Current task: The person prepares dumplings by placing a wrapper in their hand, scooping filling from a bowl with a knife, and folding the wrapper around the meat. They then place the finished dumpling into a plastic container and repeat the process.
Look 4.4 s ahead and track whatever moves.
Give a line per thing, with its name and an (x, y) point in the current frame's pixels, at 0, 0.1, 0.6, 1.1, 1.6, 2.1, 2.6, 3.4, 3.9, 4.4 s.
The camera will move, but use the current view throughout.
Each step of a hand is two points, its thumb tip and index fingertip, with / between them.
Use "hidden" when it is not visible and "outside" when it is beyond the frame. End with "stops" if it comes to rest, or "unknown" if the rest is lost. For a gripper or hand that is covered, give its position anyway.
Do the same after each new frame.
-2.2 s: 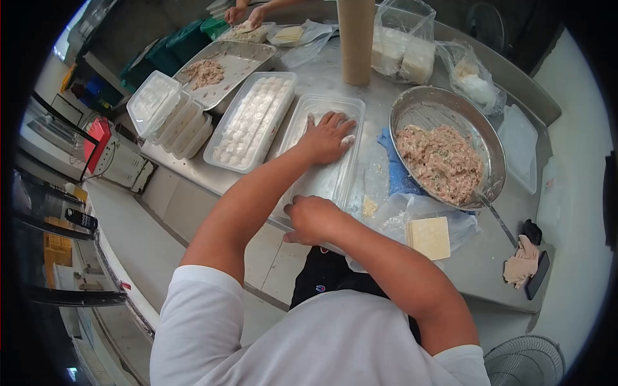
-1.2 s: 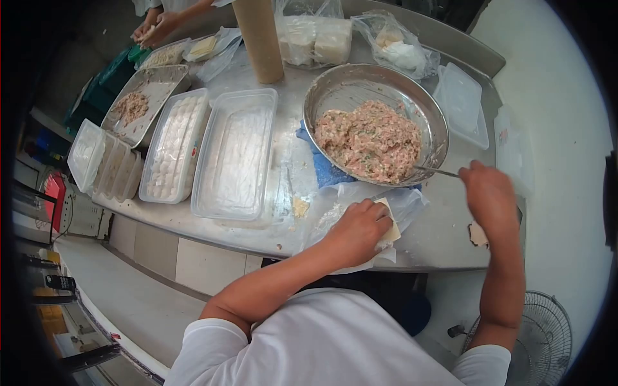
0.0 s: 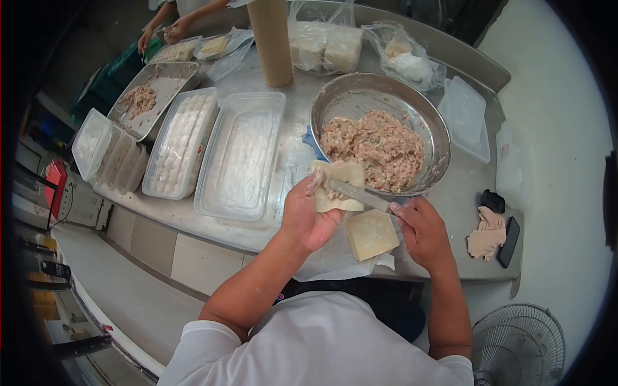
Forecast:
metal spreading knife: (365, 198) (370, 201) (393, 190) (365, 198) (391, 205) (405, 190) (392, 185) (410, 180) (401, 187) (401, 186)
square dumpling wrapper: (338, 186) (327, 190) (330, 184) (333, 177) (339, 198) (346, 225) (243, 198) (253, 206) stops
square dumpling wrapper: (372, 234) (372, 234) (372, 234) (372, 234) (372, 234) (372, 234) (372, 234) (372, 234) (384, 226) (332, 210)
right hand: (402, 217)/(394, 204) (417, 213)/(407, 205) (425, 202)/(418, 190) (404, 222)/(398, 206) (420, 233)/(420, 221) (364, 215)/(362, 205) (368, 226)/(368, 216) (420, 205)/(415, 189) (422, 190)/(418, 185) (417, 191)/(414, 184)

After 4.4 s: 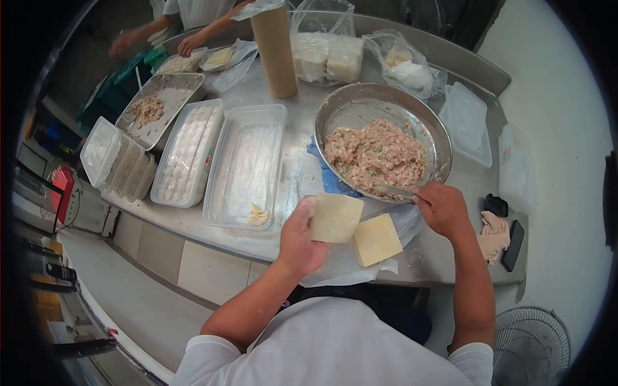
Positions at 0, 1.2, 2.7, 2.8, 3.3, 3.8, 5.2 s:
metal spreading knife: (403, 193) (367, 220) (399, 195) (396, 191) (383, 203) (366, 215) (382, 195)
square dumpling wrapper: (336, 218) (337, 209) (326, 202) (325, 201) (329, 200) (330, 196) (245, 211)
left hand: (311, 200)/(323, 192) (315, 190)/(336, 187) (305, 188)/(322, 181) (305, 187)/(322, 179) (305, 184)/(324, 177) (338, 212)/(333, 188) (244, 217)/(249, 206)
right hand: (419, 197)/(416, 191) (409, 232)/(398, 221) (425, 199)/(422, 193) (422, 200)/(419, 194) (411, 217)/(405, 209) (399, 232)/(393, 219) (362, 235)/(362, 226)

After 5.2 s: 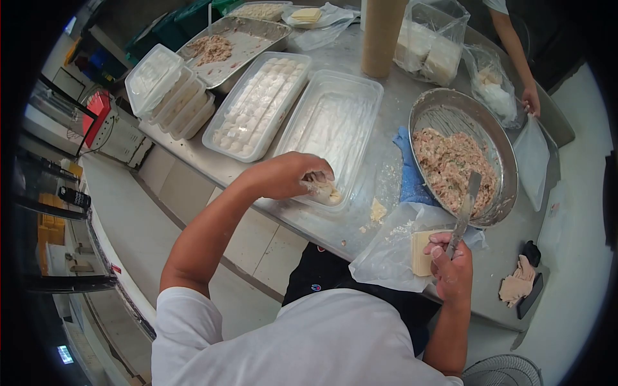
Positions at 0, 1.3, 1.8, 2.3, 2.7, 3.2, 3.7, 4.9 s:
metal spreading knife: (464, 214) (472, 210) (456, 215) (437, 221) (435, 231) (461, 220) (426, 196) (464, 206)
square dumpling wrapper: (426, 252) (414, 220) (410, 202) (408, 198) (408, 206) (411, 218) (326, 182) (296, 186)
left hand: (315, 192)/(324, 181) (411, 213)/(417, 207) (401, 186)/(417, 182) (405, 183)/(418, 175) (417, 220)/(423, 194) (429, 210)/(440, 220) (324, 188)/(331, 177) (431, 268)/(442, 256)
right hand: (434, 247)/(434, 237) (486, 218)/(484, 212) (482, 239)/(481, 227) (458, 248)/(458, 237) (464, 259)/(463, 246) (414, 245)/(417, 234) (395, 239)/(391, 224) (485, 220)/(483, 215)

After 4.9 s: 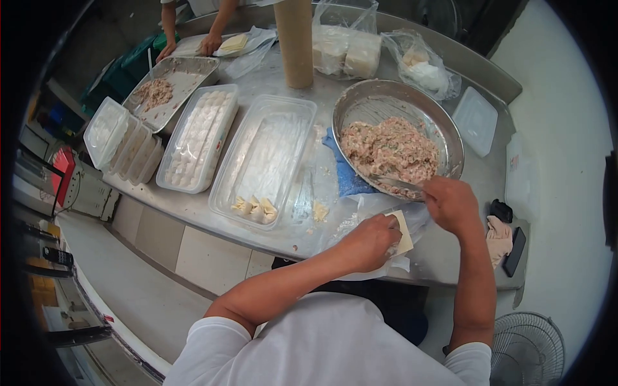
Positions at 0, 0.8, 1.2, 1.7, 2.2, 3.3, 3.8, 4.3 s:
metal spreading knife: (404, 184) (402, 179) (420, 196) (448, 185) (417, 193) (382, 209) (365, 165) (356, 174)
square dumpling wrapper: (399, 233) (376, 212) (333, 197) (334, 188) (334, 189) (327, 188) (301, 198) (220, 200)
left hand: (388, 253)/(396, 238) (365, 206)/(369, 200) (318, 183)/(330, 176) (326, 176)/(336, 165) (314, 172)/(331, 165) (331, 193)/(328, 176) (320, 193)/(320, 169) (223, 203)/(229, 192)
right hand: (429, 192)/(425, 188) (426, 186)/(425, 184) (440, 207)/(436, 197) (445, 201)/(438, 193) (444, 207)/(439, 196) (399, 228)/(401, 212) (323, 203)/(322, 193) (339, 220)/(338, 209)

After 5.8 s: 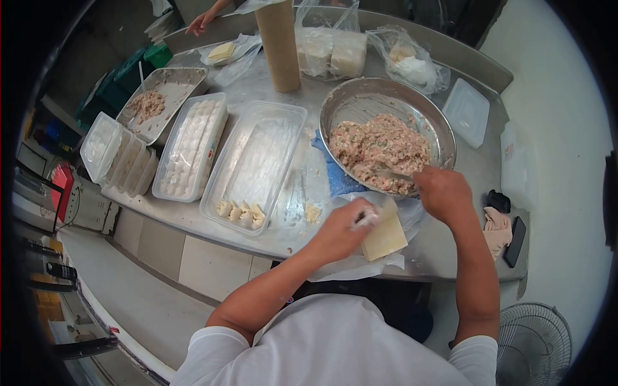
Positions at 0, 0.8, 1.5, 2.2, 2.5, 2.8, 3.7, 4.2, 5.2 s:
metal spreading knife: (399, 175) (371, 197) (379, 177) (373, 187) (379, 194) (371, 190) (411, 185) (364, 178) (396, 183)
square dumpling wrapper: (380, 216) (335, 173) (340, 170) (338, 173) (351, 184) (343, 178) (351, 205) (250, 192) hidden
left hand: (373, 226)/(373, 221) (323, 161)/(332, 148) (317, 151)/(338, 144) (316, 151)/(340, 143) (349, 194)/(347, 166) (356, 186)/(351, 163) (364, 200)/(374, 188) (253, 197)/(256, 188) (308, 218)/(306, 189)
right hand: (426, 180)/(426, 180) (410, 227)/(401, 207) (420, 206)/(408, 188) (412, 210)/(403, 195) (430, 218)/(420, 201) (416, 216)/(411, 199) (359, 222)/(357, 207) (339, 231)/(337, 216) (429, 189)/(422, 183)

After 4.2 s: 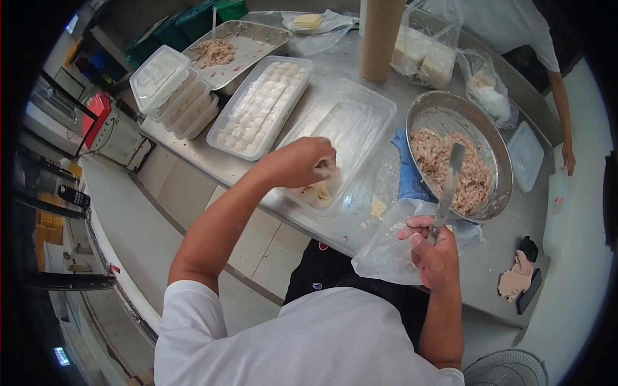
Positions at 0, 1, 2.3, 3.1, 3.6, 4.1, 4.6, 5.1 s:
metal spreading knife: (447, 191) (462, 204) (442, 206) (443, 224) (447, 224) (418, 179) (457, 187) (466, 192)
square dumpling wrapper: (326, 169) hidden (345, 182) stops
square dumpling wrapper: (437, 247) (437, 247) (423, 194) (411, 204) (399, 197) (358, 189) (329, 178) (329, 176)
left hand: (328, 175)/(333, 166) (381, 212)/(392, 184) (410, 168)/(428, 167) (420, 216)/(426, 190) (424, 195)/(426, 195) (360, 198)/(368, 182) (322, 181)/(344, 172) (332, 180)/(339, 170)
right hand: (412, 235)/(410, 219) (488, 219)/(483, 211) (471, 235)/(470, 222) (470, 250)/(467, 238) (425, 237)/(429, 227) (400, 217)/(396, 209) (459, 227)/(457, 216) (485, 224)/(483, 213)

